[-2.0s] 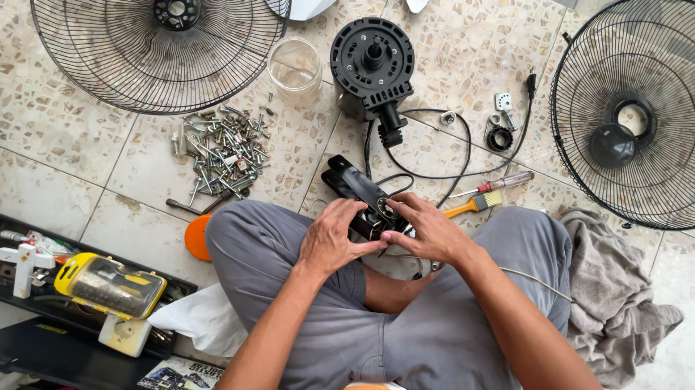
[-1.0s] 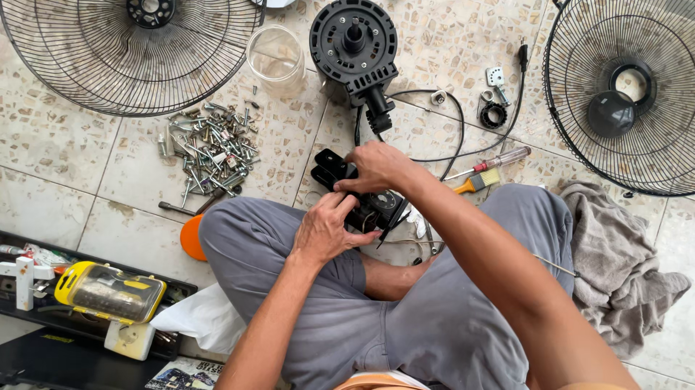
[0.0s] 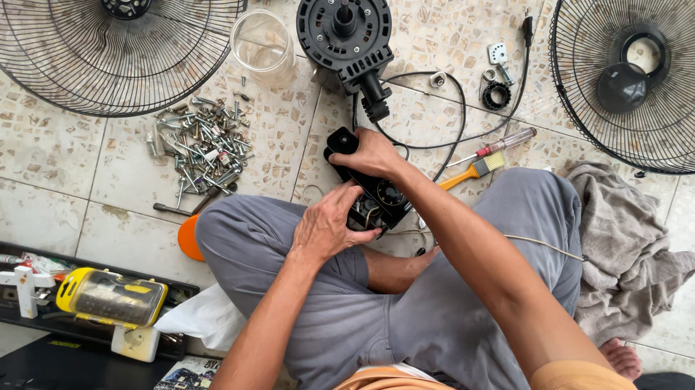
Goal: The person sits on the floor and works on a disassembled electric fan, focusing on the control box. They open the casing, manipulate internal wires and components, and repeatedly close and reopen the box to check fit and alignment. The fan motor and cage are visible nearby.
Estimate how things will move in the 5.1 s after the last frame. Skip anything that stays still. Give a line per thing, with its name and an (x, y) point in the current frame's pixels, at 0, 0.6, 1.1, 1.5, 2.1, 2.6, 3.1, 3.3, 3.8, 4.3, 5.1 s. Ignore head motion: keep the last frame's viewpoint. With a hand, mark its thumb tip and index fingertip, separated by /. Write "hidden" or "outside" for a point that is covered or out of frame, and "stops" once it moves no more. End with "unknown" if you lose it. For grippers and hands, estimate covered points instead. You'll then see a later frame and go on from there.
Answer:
black fan control box with bracket: (371, 191) (376, 179) (377, 172) (378, 174) (377, 172) (376, 171) (376, 172) (376, 171) (373, 175) stops
left hand: (377, 231)/(359, 187) (363, 224)/(360, 186) (362, 213)/(357, 175) (362, 191)/(354, 168) (367, 188)/(360, 170) (364, 208)/(361, 194) (349, 196)/(344, 186) (358, 187)/(349, 171) (369, 194)/(353, 170) (365, 196)/(352, 171) (362, 205)/(353, 173)
right hand: (332, 161)/(355, 149) (368, 117)/(372, 131) (381, 111)/(380, 128) (382, 112)/(381, 129) (378, 110)/(377, 125) (379, 110)/(378, 124) (379, 111)/(379, 125) (377, 110)/(378, 125) (378, 111)/(379, 123) (379, 110)/(379, 123) (372, 116)/(376, 122)

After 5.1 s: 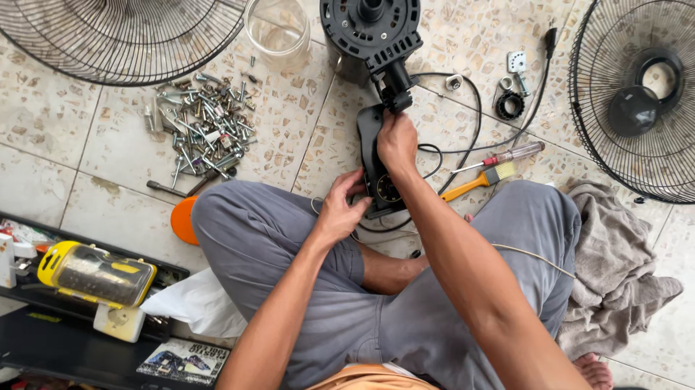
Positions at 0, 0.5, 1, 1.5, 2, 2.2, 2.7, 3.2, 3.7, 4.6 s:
black fan control box with bracket: (378, 173) (386, 181) (385, 191) (382, 194) (386, 194) (388, 194) (386, 198) (385, 196) (387, 184) (392, 194)
left hand: (368, 201)/(362, 166) (370, 206)/(365, 176) (381, 224)/(368, 200) (367, 212)/(386, 160) (365, 207)/(382, 169) (366, 206)/(382, 169) (375, 219)/(371, 176) (376, 217)/(369, 176) (333, 159)/(340, 123) (390, 195)/(375, 144)
right hand: (388, 110)/(390, 116) (374, 240)/(417, 183) (392, 238)/(421, 184) (396, 236)/(430, 175) (401, 229)/(424, 175) (405, 229)/(422, 176) (408, 230)/(424, 176) (410, 226)/(421, 175) (397, 229)/(414, 168) (396, 229)/(407, 171)

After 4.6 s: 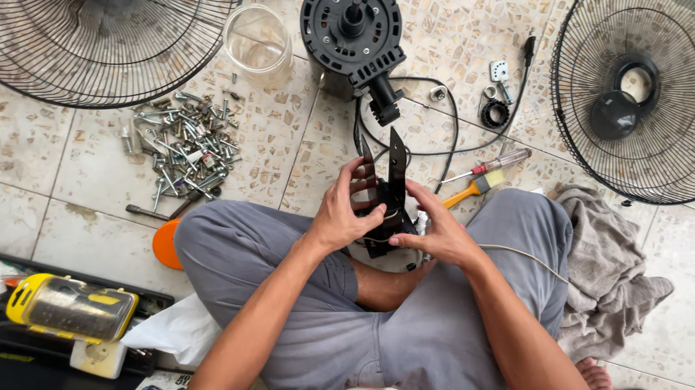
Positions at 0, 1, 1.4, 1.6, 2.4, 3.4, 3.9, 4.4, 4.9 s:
black fan control box with bracket: (387, 206) (385, 206) (382, 199) (379, 198) (382, 200) (370, 196) (378, 206) stops
left hand: (384, 208)/(366, 157) (377, 234)/(375, 192) (390, 229)/(370, 193) (387, 230)/(368, 195) (384, 231)/(369, 195) (370, 205)/(356, 168) (388, 229)/(375, 189) (375, 231)/(374, 198) (366, 241)/(375, 213)
right hand: (392, 241)/(399, 181) (398, 239)/(394, 186) (398, 209)/(395, 182) (400, 214)/(396, 183) (399, 220)/(398, 182) (396, 225)/(394, 195) (398, 235)/(393, 187) (396, 235)/(394, 184) (391, 231)/(388, 184)

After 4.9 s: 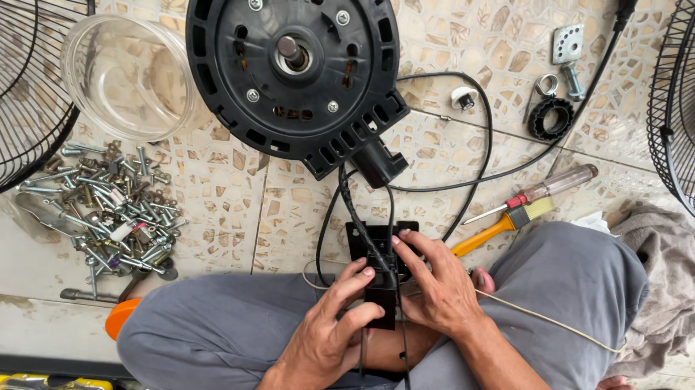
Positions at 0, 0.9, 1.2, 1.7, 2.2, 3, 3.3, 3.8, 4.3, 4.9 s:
black fan control box with bracket: (382, 280) (384, 280) (372, 284) (381, 258) (369, 238) (391, 257) (394, 260) (395, 263) (399, 274) (408, 287)
left hand: (368, 328)/(376, 311) (371, 317)/(369, 313) (368, 326)/(362, 284) (384, 302)/(365, 228) (363, 279)/(367, 229) (390, 283)/(372, 233) (395, 283)/(374, 234) (393, 282)/(370, 231) (398, 293)/(378, 233) (408, 298)/(384, 252)
right hand: (400, 290)/(396, 241) (395, 287)/(394, 245) (389, 301)/(391, 239) (375, 311)/(392, 253) (364, 305)/(403, 254) (393, 207)/(388, 187) (397, 206)/(389, 184) (407, 220)/(396, 189) (408, 242)/(402, 187) (426, 315)/(437, 270)

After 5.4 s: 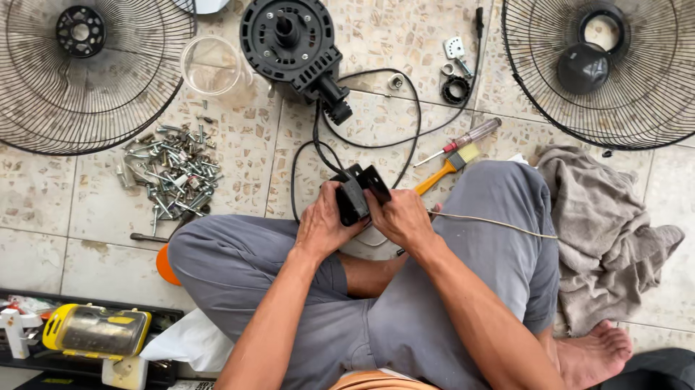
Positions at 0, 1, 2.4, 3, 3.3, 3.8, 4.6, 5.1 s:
black fan control box with bracket: (358, 195) (354, 204) (354, 193) (346, 191) (346, 194) (348, 194) (347, 188) (349, 181)
left hand: (367, 220)/(339, 183) (365, 221)/(341, 197) (364, 208)/(337, 177) (357, 213)/(332, 175) (360, 215)/(336, 177) (359, 215)/(333, 175) (359, 205)/(338, 176) (360, 198)/(339, 168)
right hand: (366, 194)/(373, 200) (361, 203)/(371, 210) (370, 238)/(382, 236) (359, 215)/(366, 211) (366, 212)/(370, 207) (364, 229)/(370, 222) (367, 202)/(368, 186) (369, 202)/(367, 182)

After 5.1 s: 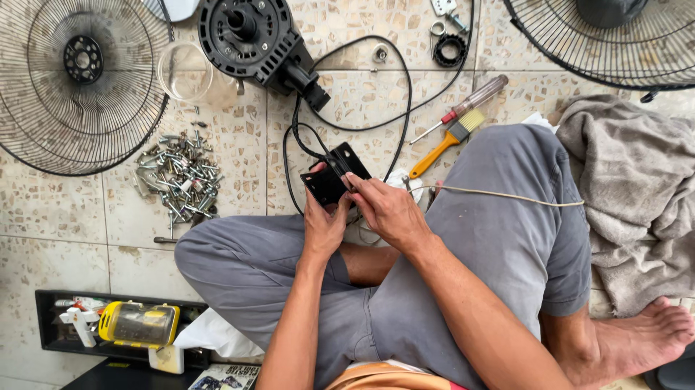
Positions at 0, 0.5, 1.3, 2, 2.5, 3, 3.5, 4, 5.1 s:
black fan control box with bracket: (333, 177) (332, 177) (323, 198) (335, 191) (355, 177) (344, 172) (351, 177) (354, 173) (347, 176)
left hand: (348, 193)/(323, 164) (348, 188)/(324, 166) (299, 189)/(315, 165) (330, 185)/(341, 165) (347, 192)/(354, 168) (343, 189)/(351, 163) (358, 196)/(357, 170) (355, 188)/(358, 167) (364, 190)/(350, 166)
right hand: (355, 197)/(351, 176) (359, 195)/(354, 179) (363, 190)/(374, 156) (365, 175)/(367, 155) (377, 167)/(378, 137) (366, 163)/(353, 144) (363, 164)/(367, 149) (362, 155)/(360, 144) (336, 204)/(334, 168)

